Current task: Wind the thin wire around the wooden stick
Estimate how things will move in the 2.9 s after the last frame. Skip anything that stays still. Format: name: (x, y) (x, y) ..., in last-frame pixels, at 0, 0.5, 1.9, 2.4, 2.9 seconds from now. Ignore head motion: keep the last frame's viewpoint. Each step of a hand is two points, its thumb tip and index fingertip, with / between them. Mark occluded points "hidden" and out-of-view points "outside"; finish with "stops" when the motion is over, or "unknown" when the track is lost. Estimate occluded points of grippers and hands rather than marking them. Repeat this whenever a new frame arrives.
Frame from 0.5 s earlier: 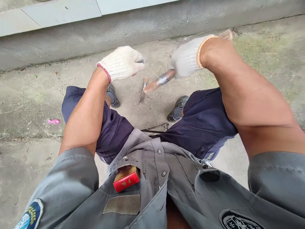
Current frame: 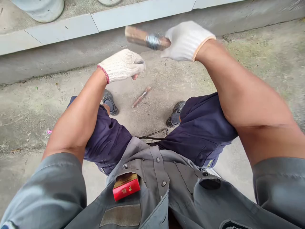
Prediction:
thick wooden stick with wire coil: (153, 41) (159, 45) (166, 91) (159, 39) (150, 80)
small wooden wire spool stick: (141, 97) (143, 98) (133, 103) (131, 102) hidden
left hand: (142, 69)/(137, 78) (154, 62)/(149, 72) (154, 73)/(145, 81) (152, 72)/(147, 84) unknown
right hand: (165, 58)/(170, 54) (168, 56)/(173, 56) (183, 87)/(186, 84) (166, 57)/(179, 53) (162, 86)/(168, 80)

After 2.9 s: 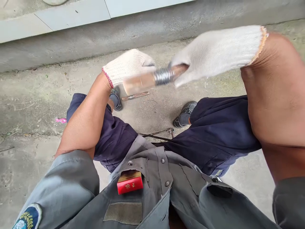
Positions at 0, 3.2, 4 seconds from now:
thick wooden stick with wire coil: (163, 76) (167, 73) (175, 48)
right hand: (176, 83)/(183, 77) (176, 57)/(186, 63) (188, 65)/(197, 58)

